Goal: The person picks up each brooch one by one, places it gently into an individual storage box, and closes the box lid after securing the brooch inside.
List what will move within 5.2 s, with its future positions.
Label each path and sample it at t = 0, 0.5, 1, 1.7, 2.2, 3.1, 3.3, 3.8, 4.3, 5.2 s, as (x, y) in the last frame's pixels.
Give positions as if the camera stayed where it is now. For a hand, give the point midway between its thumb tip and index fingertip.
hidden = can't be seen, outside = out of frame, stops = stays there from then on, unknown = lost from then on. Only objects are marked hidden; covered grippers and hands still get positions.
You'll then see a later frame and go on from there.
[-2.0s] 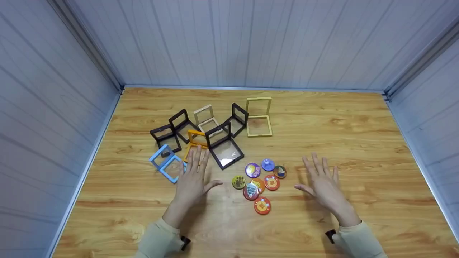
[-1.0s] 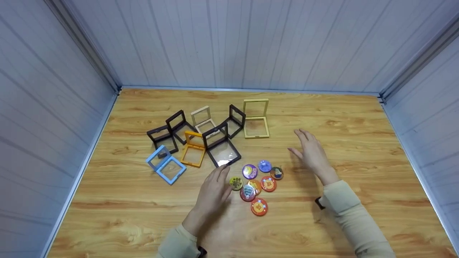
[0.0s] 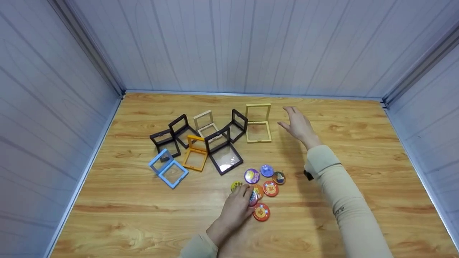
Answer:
yellow display box: (258, 124) (258, 124) (258, 124) (258, 124) (257, 124) (266, 128) (267, 129) (271, 133) (276, 139) (279, 147)
red brooch with striped teal design: (250, 198) (251, 198) (251, 198) (252, 200) (252, 200) (251, 198) (250, 197) (248, 191) (250, 183) (260, 162)
left hand: (252, 195) (252, 196) (249, 194) (251, 197) (252, 199) (252, 196) (251, 195) (248, 189) (250, 180) (260, 161)
right hand: (279, 114) (273, 108) (265, 106) (261, 108) (264, 107) (276, 112) (279, 114) (285, 120) (291, 126) (296, 134)

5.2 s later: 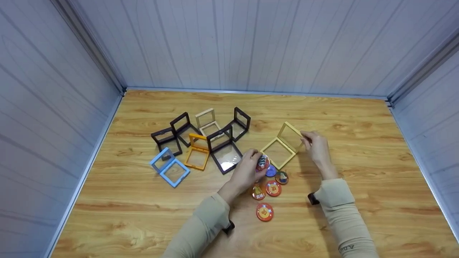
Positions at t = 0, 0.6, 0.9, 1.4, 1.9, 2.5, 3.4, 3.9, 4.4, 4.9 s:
red brooch with striped teal design: (263, 162) (271, 152) (276, 152) stops
left hand: (262, 160) (271, 151) (275, 149) (277, 151) (279, 151) (278, 150) (265, 151) stops
right hand: (299, 134) (299, 135) (298, 135) (299, 136) (298, 136) (298, 137) (296, 139) (291, 144) (280, 153) (275, 160)

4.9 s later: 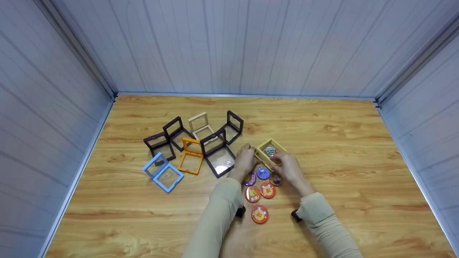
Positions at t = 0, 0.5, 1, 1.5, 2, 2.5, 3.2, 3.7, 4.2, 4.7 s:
yellow display box: (270, 154) (272, 154) (272, 154) (277, 152) (287, 150) (300, 148) (309, 142) (316, 140) (321, 141) (321, 141)
red brooch with striped teal design: (270, 154) (271, 154) (271, 153) (276, 152) (286, 150) (299, 147) (308, 142) (314, 140) (320, 140) (320, 141)
left hand: (256, 156) (256, 156) (253, 156) (251, 147) (248, 145) (248, 153) (246, 166) (244, 170) (243, 175) (248, 177)
right hand: (269, 162) (267, 165) (270, 164) (278, 163) (290, 161) (304, 156) (314, 149) (321, 148) (327, 147) (328, 146)

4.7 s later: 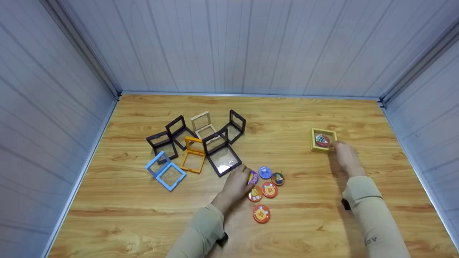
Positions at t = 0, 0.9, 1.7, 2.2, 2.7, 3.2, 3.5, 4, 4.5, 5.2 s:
purple and yellow brooch: (251, 177) (251, 176) (251, 174) (249, 176) (244, 181) (244, 184) (245, 186) (245, 187) (245, 187) (247, 184)
small black display box: (234, 127) (234, 127) (234, 127) (234, 127) (234, 127) (234, 127) (234, 127) (234, 127) (238, 129) (247, 135)
right hand: (331, 146) (301, 141) (270, 137) (260, 131) (249, 124) (243, 120) (242, 119) (240, 119) (246, 120) (256, 126)

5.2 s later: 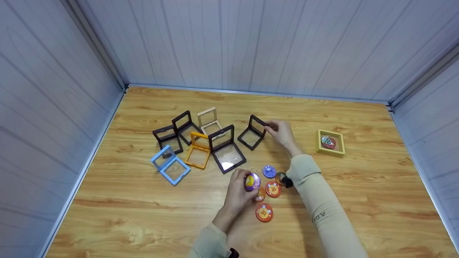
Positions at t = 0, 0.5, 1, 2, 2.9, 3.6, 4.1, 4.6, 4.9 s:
purple and yellow brooch: (252, 182) (252, 176) (252, 167) (257, 155) stops
small black display box: (253, 133) (257, 139) (259, 145) (261, 150) stops
left hand: (253, 179) (253, 174) (253, 164) (258, 153) (257, 153) (258, 154) (251, 154) (248, 157) (247, 157)
right hand: (262, 124) (267, 130) (270, 137) (271, 144) stops

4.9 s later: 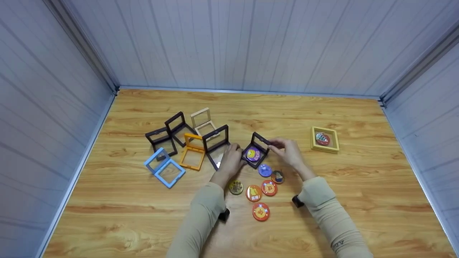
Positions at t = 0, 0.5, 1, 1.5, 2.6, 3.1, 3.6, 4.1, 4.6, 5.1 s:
purple and yellow brooch: (252, 154) (252, 154) (252, 154) (256, 151) (256, 151) (261, 150) (268, 149) (277, 147) (286, 143) (293, 141)
small black display box: (255, 150) (255, 153) (254, 153) (255, 152) (256, 152) (261, 150) (268, 149) (277, 147) (286, 143) (292, 141)
left hand: (243, 156) (242, 156) (242, 156) (242, 156) (240, 153) (227, 144) (210, 135) (204, 135) (205, 137) (206, 143)
right hand: (266, 143) (262, 147) (258, 157) (258, 160) (255, 158) (261, 157) (269, 156) (279, 153) (289, 149) (295, 146)

